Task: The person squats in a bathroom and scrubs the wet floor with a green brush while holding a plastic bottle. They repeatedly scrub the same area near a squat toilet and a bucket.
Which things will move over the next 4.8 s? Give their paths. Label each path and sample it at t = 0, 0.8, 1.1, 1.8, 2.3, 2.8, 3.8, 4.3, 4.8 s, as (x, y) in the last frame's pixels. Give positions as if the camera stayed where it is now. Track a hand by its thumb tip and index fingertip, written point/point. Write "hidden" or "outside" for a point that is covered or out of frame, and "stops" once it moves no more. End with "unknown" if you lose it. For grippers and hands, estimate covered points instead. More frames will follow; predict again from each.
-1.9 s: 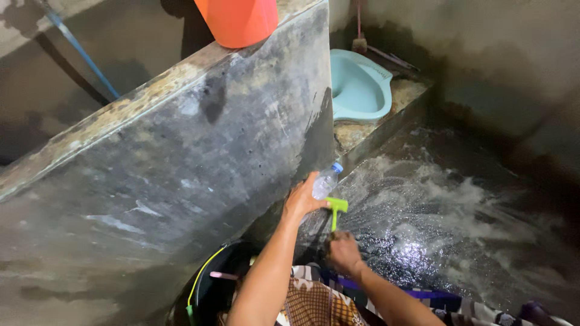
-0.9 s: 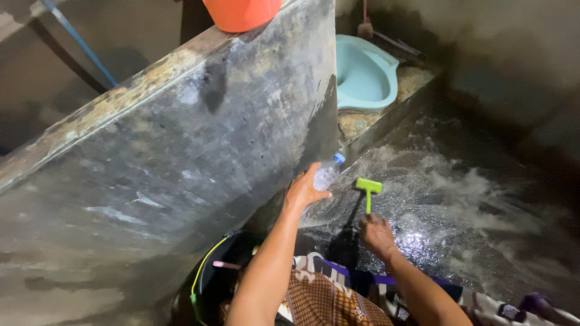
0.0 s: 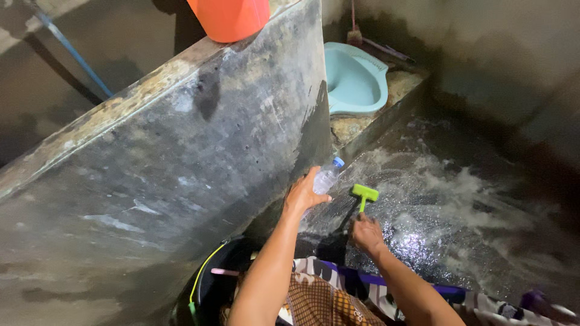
green scrub brush: (364, 197) (379, 202) (390, 193) (354, 188) (380, 171) (357, 171) (399, 206) (434, 203) (444, 204)
clear plastic bottle with blue cap: (324, 179) (334, 178) (336, 179) (333, 179) (333, 177) (340, 178) (361, 173) (364, 175) (371, 177)
left hand: (329, 202)/(317, 166) (338, 200)/(327, 165) (338, 200)/(329, 165) (336, 200)/(326, 167) (338, 198)/(327, 166) (341, 199)/(332, 167) (362, 196)/(353, 161) (364, 197)/(357, 163) (372, 200)/(365, 164)
right hand: (351, 226)/(351, 222) (361, 237)/(363, 231) (370, 230)/(373, 222) (350, 224)/(349, 219) (362, 202)/(367, 200) (364, 205)/(359, 197) (378, 247)/(382, 242) (403, 230)/(406, 227) (417, 235)/(418, 231)

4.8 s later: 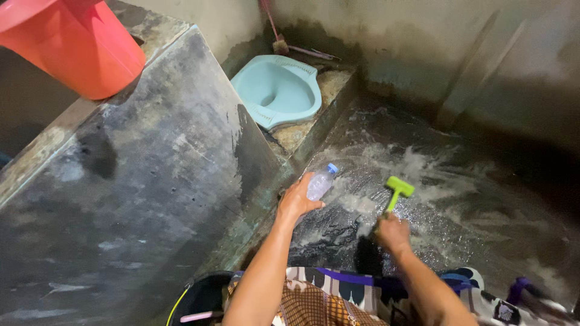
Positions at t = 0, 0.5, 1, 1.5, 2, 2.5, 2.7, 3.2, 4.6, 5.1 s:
green scrub brush: (398, 191) (467, 199) (415, 210) (454, 199) (350, 210) (389, 190) (358, 198) (329, 183) (318, 201) (340, 162)
clear plastic bottle with blue cap: (319, 185) (311, 183) (328, 182) (330, 183) (323, 182) (306, 185) (301, 185) (279, 195) (281, 193) (284, 190)
left hand: (324, 208)/(311, 173) (316, 205)/(304, 171) (330, 203)/(321, 171) (332, 206)/(323, 171) (327, 203)/(317, 169) (311, 206)/(299, 174) (307, 207)/(292, 176) (288, 216)/(270, 185) (289, 212)/(272, 182) (291, 211)/(275, 182)
right hand: (380, 228)/(381, 223) (432, 223)/(434, 213) (373, 239)/(380, 229) (419, 224)/(420, 213) (335, 254)/(333, 244) (368, 221)/(367, 210) (337, 235)/(335, 223) (327, 211)/(324, 209) (323, 257)/(317, 242) (337, 194)/(336, 179)

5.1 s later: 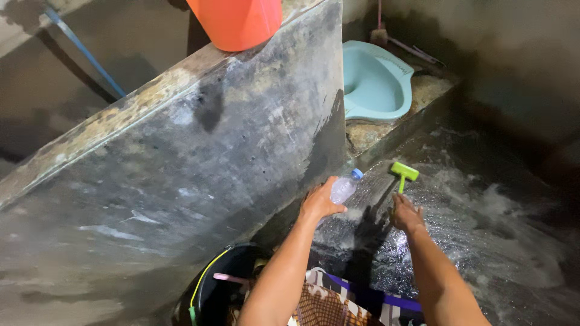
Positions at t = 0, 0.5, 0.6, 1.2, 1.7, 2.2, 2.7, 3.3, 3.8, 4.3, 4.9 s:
green scrub brush: (403, 176) (386, 224) (388, 221) (402, 223) (436, 216) (414, 248) (451, 257) (495, 267) (462, 274) (536, 286) (488, 277)
clear plastic bottle with blue cap: (343, 188) (360, 188) (365, 188) (379, 192) (388, 192) (397, 193) (396, 194) (397, 197) (417, 195) (435, 205) (467, 212)
left hand: (344, 212)/(335, 177) (359, 211)/(353, 174) (363, 212)/(357, 174) (375, 215)/(371, 177) (384, 216)/(383, 178) (393, 217)/(392, 180) (392, 218)/(392, 179) (392, 220)/(392, 183) (412, 218)/(414, 181) (426, 228)/(430, 190) (459, 236)/(460, 203)
right hand: (390, 208)/(393, 192) (370, 275)/(371, 256) (376, 274)/(376, 255) (374, 259)/(377, 242) (407, 248)/(414, 230) (374, 279)/(382, 262) (401, 273)/(408, 269) (440, 266)/(442, 269) (401, 283)/(409, 277) (473, 290)/(481, 285) (438, 295)/(440, 290)

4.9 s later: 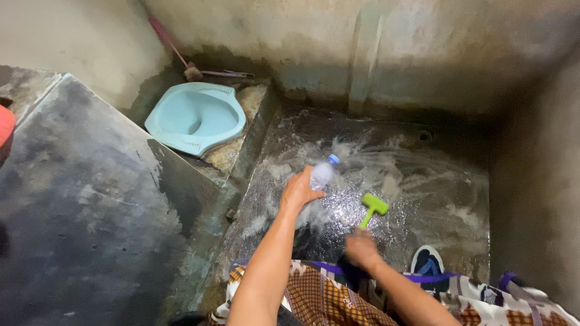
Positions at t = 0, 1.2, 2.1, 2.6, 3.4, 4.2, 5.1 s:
green scrub brush: (372, 208) (334, 191) (331, 190) (276, 227) (296, 218) (304, 202) (315, 201)
clear plastic bottle with blue cap: (320, 176) (273, 194) (254, 203) stops
left hand: (325, 197)/(313, 172) (280, 215)/(264, 187) (262, 223)/(243, 196) stops
right hand: (351, 246)/(352, 240) (334, 234)/(330, 225) (323, 234)/(320, 226) (287, 271)/(284, 265) (306, 270)/(297, 261) (309, 244)/(307, 225) (303, 242)/(305, 235)

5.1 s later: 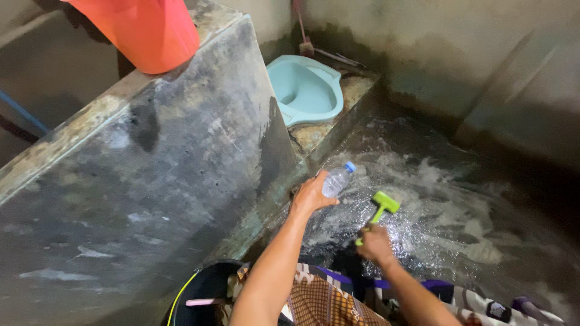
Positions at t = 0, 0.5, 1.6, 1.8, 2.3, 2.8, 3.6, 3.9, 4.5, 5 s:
green scrub brush: (382, 207) (355, 209) (392, 202) (382, 220) (390, 211) (352, 250) (334, 237) (306, 249) (313, 253) (302, 246)
clear plastic bottle with blue cap: (335, 182) (338, 183) (339, 183) (336, 183) (330, 183) (319, 193) (302, 201) (258, 230) (231, 238) (195, 283)
black bucket with yellow handle: (206, 295) (206, 295) (206, 295) (206, 295) (206, 295) (206, 295) (206, 295) (206, 295) (208, 306) (233, 307)
left hand: (337, 204)/(327, 174) (339, 205)/(330, 176) (339, 207)/(330, 175) (336, 205)/(327, 176) (331, 206)/(320, 178) (323, 219)/(308, 187) (312, 226)/(289, 192) (276, 251)/(245, 223) (250, 259)/(217, 236) (215, 298)/(186, 282)
right hand: (356, 241)/(359, 236) (349, 265)/(347, 246) (374, 242)/(371, 227) (355, 259)/(356, 251) (362, 249)/(367, 241) (327, 278)/(325, 267) (303, 250)/(301, 239) (270, 261)/(270, 251) (268, 266)/(266, 255) (265, 271)/(263, 260)

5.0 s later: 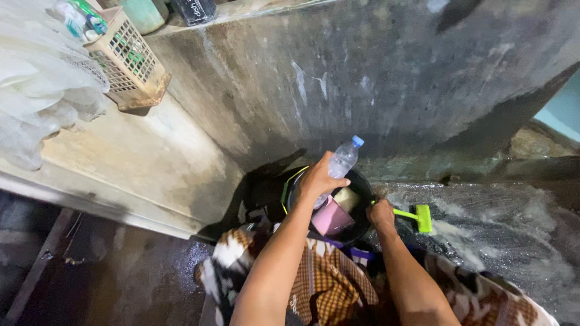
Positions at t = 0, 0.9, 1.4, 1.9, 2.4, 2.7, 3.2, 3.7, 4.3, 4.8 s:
green scrub brush: (417, 216) (501, 217) (524, 231) (563, 246) (524, 271) (496, 290) (387, 266) (315, 188) (334, 182) (337, 182)
clear plastic bottle with blue cap: (341, 162) (320, 160) (325, 166) (330, 174) (326, 176) (320, 178) (317, 190) (321, 208) (322, 202) (328, 199)
black bucket with yellow handle: (331, 205) (395, 202) (414, 206) (439, 214) (439, 221) stops
pale yellow sponge: (346, 199) (346, 199) (346, 199) (346, 199) (346, 199) (346, 199) (346, 199) (346, 199) (346, 199) (453, 215)
left hand: (347, 183)/(334, 157) (327, 176)/(314, 156) (333, 183)/(319, 159) (339, 192)/(318, 161) (336, 196)/(320, 170) (332, 197)/(314, 169) (327, 206)/(314, 179) (333, 222)/(324, 195) (336, 211)/(328, 182) (341, 208)/(327, 189)
right hand: (371, 205)/(374, 198) (441, 200)/(448, 198) (457, 204)/(467, 201) (483, 216)/(498, 211) (487, 221)/(500, 220) (471, 232)/(481, 232) (381, 211)/(386, 207) (334, 191)/(331, 188) (343, 182)/(331, 178) (454, 205)/(463, 219)

